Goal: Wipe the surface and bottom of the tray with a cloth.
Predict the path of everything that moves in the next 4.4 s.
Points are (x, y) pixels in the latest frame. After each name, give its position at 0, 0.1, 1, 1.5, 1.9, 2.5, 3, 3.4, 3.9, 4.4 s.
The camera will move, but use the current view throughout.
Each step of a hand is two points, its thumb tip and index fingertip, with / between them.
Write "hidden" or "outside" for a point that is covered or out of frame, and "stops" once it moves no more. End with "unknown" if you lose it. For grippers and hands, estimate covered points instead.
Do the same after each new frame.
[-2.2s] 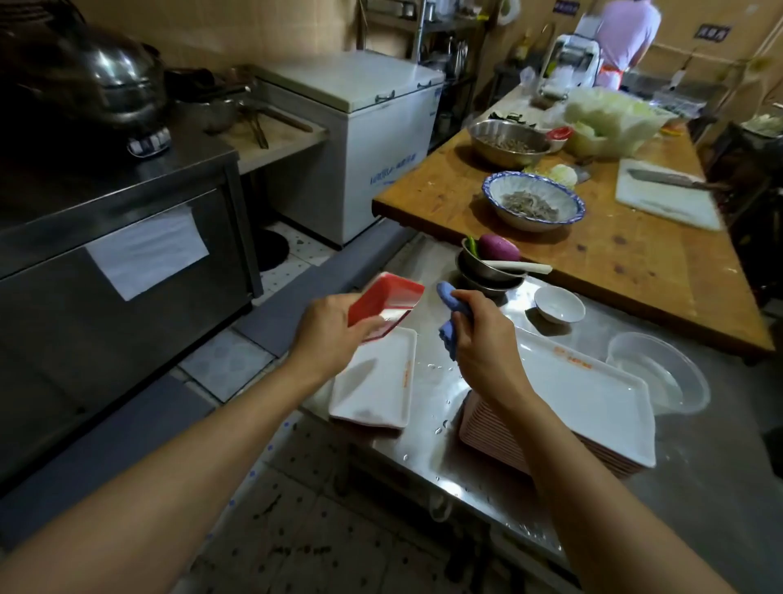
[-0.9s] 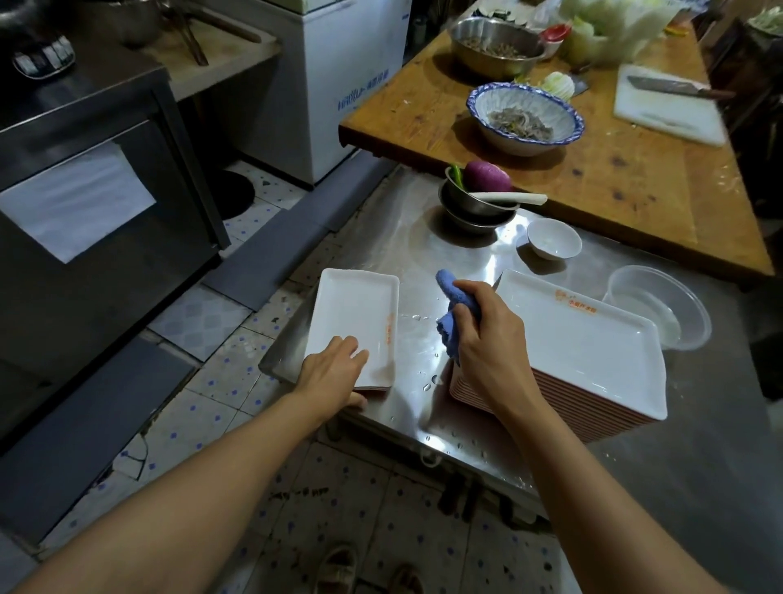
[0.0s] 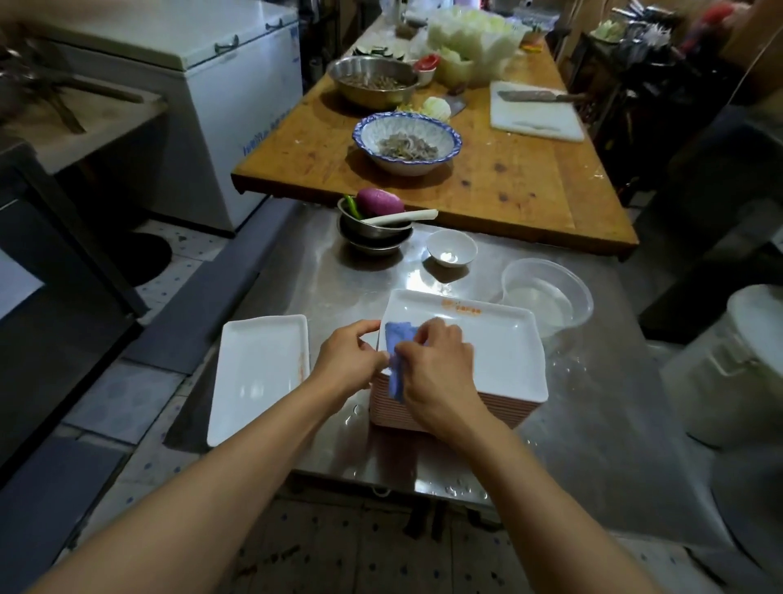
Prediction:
blue cloth: (398, 352) (397, 351) (513, 350) (401, 361) (403, 329) (507, 363) (543, 382) (567, 375) (612, 336) (465, 217)
red and white rectangular tray: (465, 345) (465, 345) (465, 345) (465, 345) (465, 345) (465, 345) (465, 345) (464, 344) (509, 312) (417, 309)
left hand: (386, 356)/(383, 317) (384, 355)/(384, 311) (377, 356)/(386, 312) (370, 344)/(384, 310) (387, 352)/(386, 312) (378, 355)/(386, 324) (412, 341)/(397, 315) (446, 376)/(447, 372) (490, 304)/(476, 294) (379, 265)/(384, 275)
right hand: (396, 359)/(396, 351) (394, 360)/(390, 354) (520, 360)/(508, 347) (410, 385)/(390, 358) (407, 331)/(399, 313) (516, 367)/(501, 362) (563, 365)/(546, 365) (589, 366)/(572, 365) (633, 327)/(630, 307) (481, 230)/(477, 197)

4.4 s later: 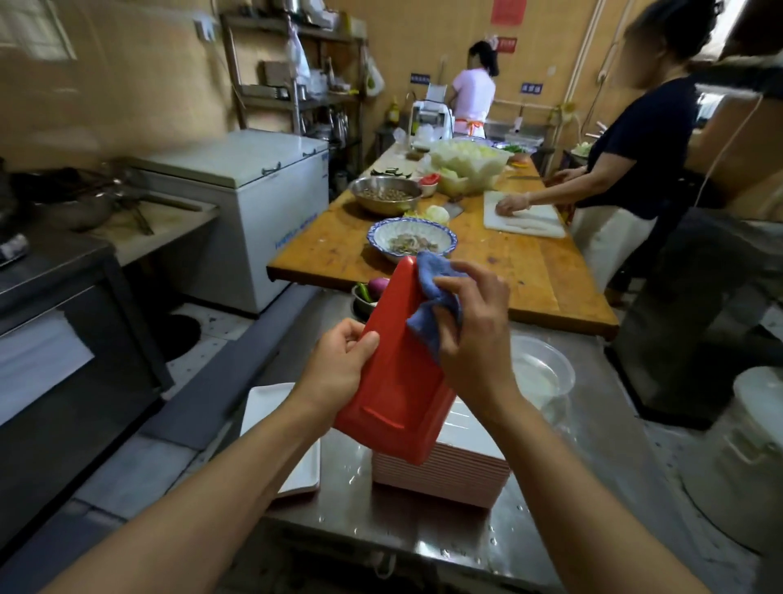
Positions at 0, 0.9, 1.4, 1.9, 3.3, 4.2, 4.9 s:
blue cloth: (432, 300) (431, 366) (465, 374) (420, 331) (345, 368) (354, 360) (339, 398)
red and white rectangular tray: (401, 364) (390, 320) (394, 346) (384, 363) (381, 340) (249, 364) (261, 431)
left hand: (375, 333)/(378, 340) (343, 307)/(351, 313) (370, 310)/(323, 240) (370, 341)/(369, 308) (337, 318)/(350, 347) (211, 343)/(208, 344) (257, 497)/(277, 465)
right hand: (442, 308)/(440, 287) (425, 353)/(447, 330) (446, 370)/(469, 325) (409, 337)/(409, 298) (337, 415)/(335, 358) (363, 352)/(351, 344) (346, 388)/(335, 382)

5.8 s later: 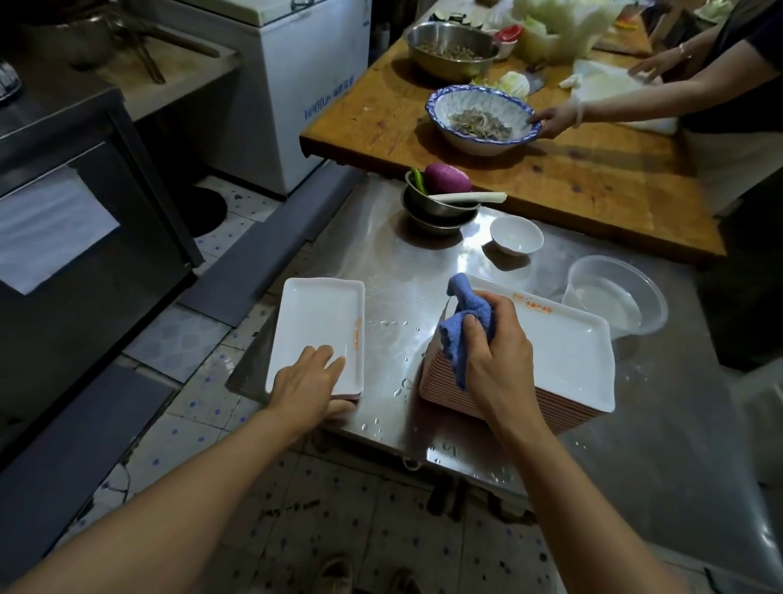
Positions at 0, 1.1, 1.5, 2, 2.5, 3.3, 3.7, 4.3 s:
blue cloth: (462, 325) (463, 311) (545, 322) (569, 372) (456, 339) (576, 349) (473, 344) (589, 387)
left hand: (355, 397)/(340, 356) (445, 329)/(449, 297) (440, 330)/(450, 301) (439, 329)/(449, 302) (433, 315)/(451, 299) (444, 333)/(450, 300) stops
right hand: (468, 309)/(465, 293) (457, 326)/(462, 301) (544, 331)/(547, 314) (577, 397)/(565, 387) (467, 363)/(451, 333) (584, 363)/(575, 347) (490, 382)/(471, 346) (608, 410)/(593, 385)

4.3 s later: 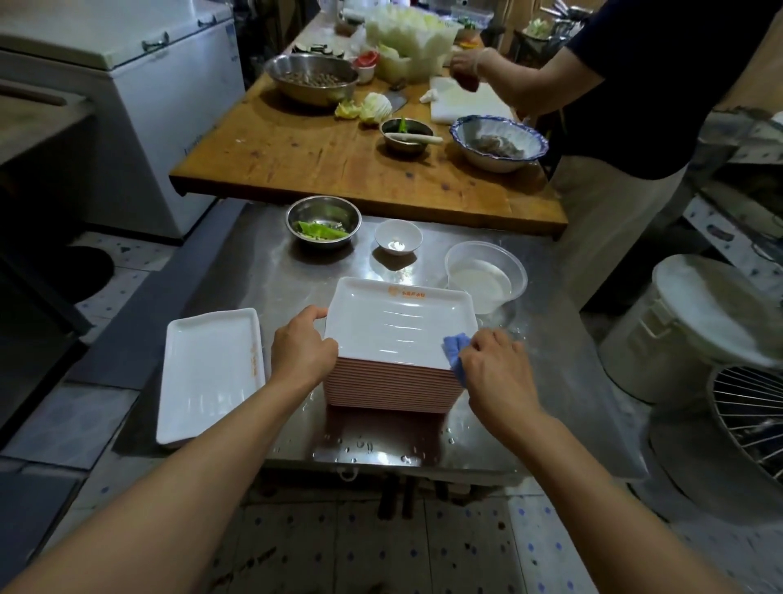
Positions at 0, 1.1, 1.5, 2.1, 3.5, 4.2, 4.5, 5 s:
blue cloth: (456, 354) (527, 300) (453, 192) (340, 207) (412, 243) (399, 218) (395, 265) (247, 289)
red and white rectangular tray: (398, 325) (429, 284) (362, 273) (309, 292) (337, 258) (305, 248) (310, 254) (294, 248)
left hand: (326, 338)/(327, 309) (420, 275)/(408, 271) (318, 234)/(321, 246) (257, 240)/(264, 250) (318, 244)/(313, 190) (258, 245)/(248, 200) (258, 247)/(251, 238) (227, 233)/(256, 251)
right hand: (474, 369)/(459, 351) (524, 302)/(529, 290) (450, 220)/(460, 168) (342, 177)/(347, 121) (379, 255)/(394, 187) (394, 237)/(403, 162) (386, 297)/(393, 223) (233, 324)/(227, 246)

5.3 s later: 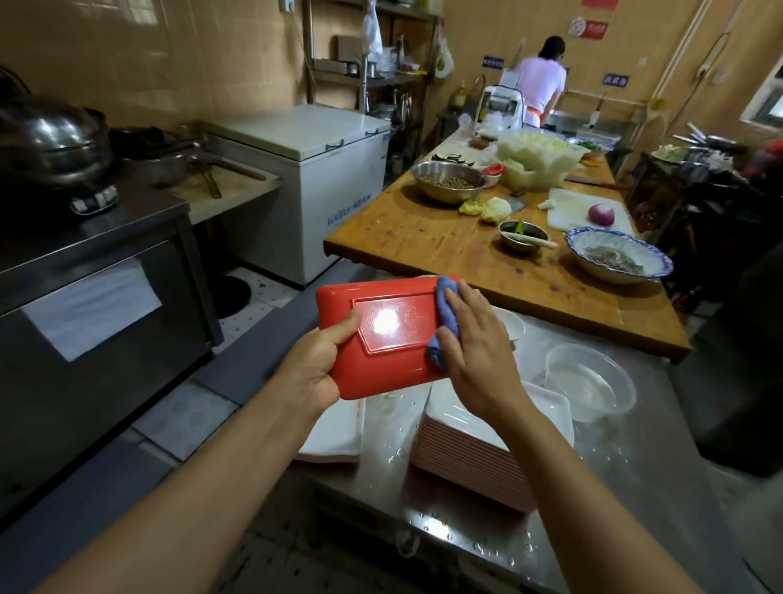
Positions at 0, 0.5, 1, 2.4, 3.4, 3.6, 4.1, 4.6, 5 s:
blue cloth: (443, 318) (443, 330) (401, 366) (476, 378) (616, 403) (655, 401) (690, 403) (690, 413) (627, 390)
red and white rectangular tray: (389, 334) (342, 334) (323, 378) (333, 385) stops
red and white rectangular tray: (502, 414) (502, 414) (502, 414) (502, 414) (512, 372) (555, 327) (625, 307) (638, 318) (570, 350)
left hand: (367, 309)/(369, 316) (308, 315)/(305, 313) (318, 402)/(324, 396) (385, 399)/(373, 394) (434, 383)/(438, 356) (471, 349)/(474, 321) (547, 318)/(551, 291) (549, 325)/(553, 298) (473, 358)/(477, 334)
right hand: (440, 322)/(446, 281) (452, 324)/(442, 318) (408, 358)/(398, 347) (482, 369)/(477, 355) (627, 392)/(628, 383) (668, 392)/(671, 383) (703, 398)/(706, 388) (705, 406)/(710, 398) (632, 382)/(633, 377)

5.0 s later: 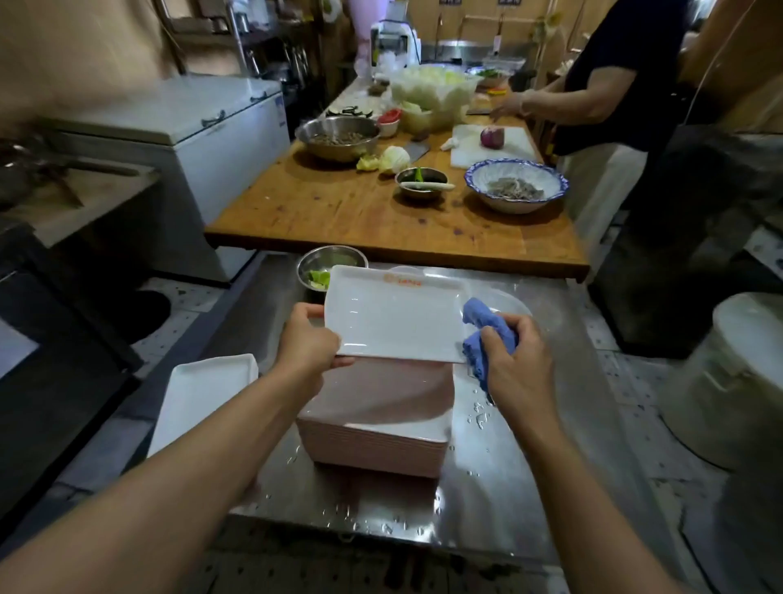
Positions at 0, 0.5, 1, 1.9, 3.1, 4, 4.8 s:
blue cloth: (483, 338) (406, 382) (411, 380) (298, 400) (432, 398) (426, 368) (470, 402)
red and white rectangular tray: (398, 315) (336, 383) (350, 388) (358, 384) (371, 385) stops
left hand: (333, 339)/(332, 311) (275, 404)/(272, 377) (284, 401)/(290, 379) (284, 387)/(299, 370) (294, 398)/(301, 373) (288, 407)/(301, 407) (353, 444)/(354, 437)
right hand: (489, 327)/(486, 322) (408, 384)/(409, 380) (414, 385)/(415, 378) (316, 404)/(289, 411) (443, 401)/(436, 404) (440, 384)/(433, 365) (487, 398)/(476, 401)

